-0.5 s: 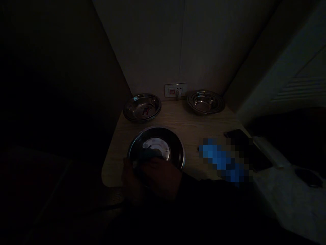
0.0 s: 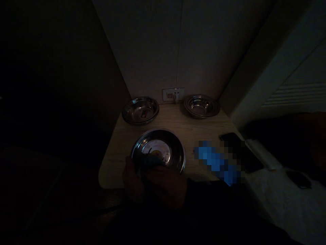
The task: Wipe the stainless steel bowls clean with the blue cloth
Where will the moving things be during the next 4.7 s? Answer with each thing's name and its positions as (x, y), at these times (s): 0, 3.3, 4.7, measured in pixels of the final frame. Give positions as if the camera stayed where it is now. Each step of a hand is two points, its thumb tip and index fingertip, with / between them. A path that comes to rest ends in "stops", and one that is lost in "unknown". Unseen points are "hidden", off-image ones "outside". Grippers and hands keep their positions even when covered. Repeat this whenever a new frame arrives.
large stainless steel bowl with sticker: (158, 153) (167, 157) (168, 150)
blue cloth: (149, 165) (166, 165) (165, 163)
left hand: (128, 157)/(140, 159) (142, 155)/(148, 153) (144, 150)/(152, 150)
right hand: (154, 187)/(143, 180) (172, 179)/(168, 174) (168, 187)/(158, 173)

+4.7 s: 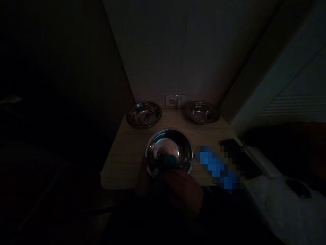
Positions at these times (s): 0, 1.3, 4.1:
blue cloth: (166, 167) (168, 165) (158, 165)
right hand: (168, 190)/(159, 176) (169, 188)/(159, 179) (160, 195)/(152, 177)

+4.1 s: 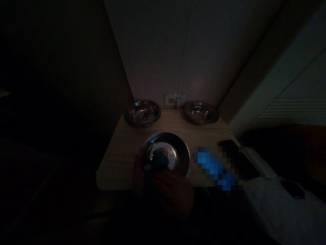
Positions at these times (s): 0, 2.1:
large stainless steel bowl with sticker: (165, 157) (166, 164)
blue cloth: (157, 165) (168, 169)
left hand: (140, 154)/(153, 151) (146, 146)/(157, 149)
right hand: (158, 196)/(151, 177) (168, 196)/(160, 183)

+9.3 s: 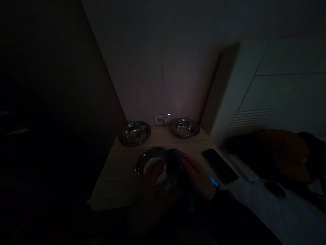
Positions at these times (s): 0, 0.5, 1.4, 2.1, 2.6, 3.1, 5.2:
large stainless steel bowl with sticker: (152, 163) (152, 163) (152, 163) (152, 163) (152, 163) (152, 163) (153, 170)
blue cloth: (177, 171) (161, 180) (178, 191) (162, 200) (163, 178) (160, 182) (188, 152)
left hand: (170, 183)/(161, 160) (148, 154)/(146, 150) (156, 172)/(155, 167) (149, 163)/(150, 161) (145, 169)/(137, 154) (149, 181)/(152, 173) (134, 168)/(133, 160)
right hand: (178, 159)/(170, 151) (177, 186)/(169, 165) (177, 174)/(178, 174) (174, 204)/(167, 188) (170, 167)/(170, 151) (169, 177)/(169, 171) (195, 155)/(194, 151)

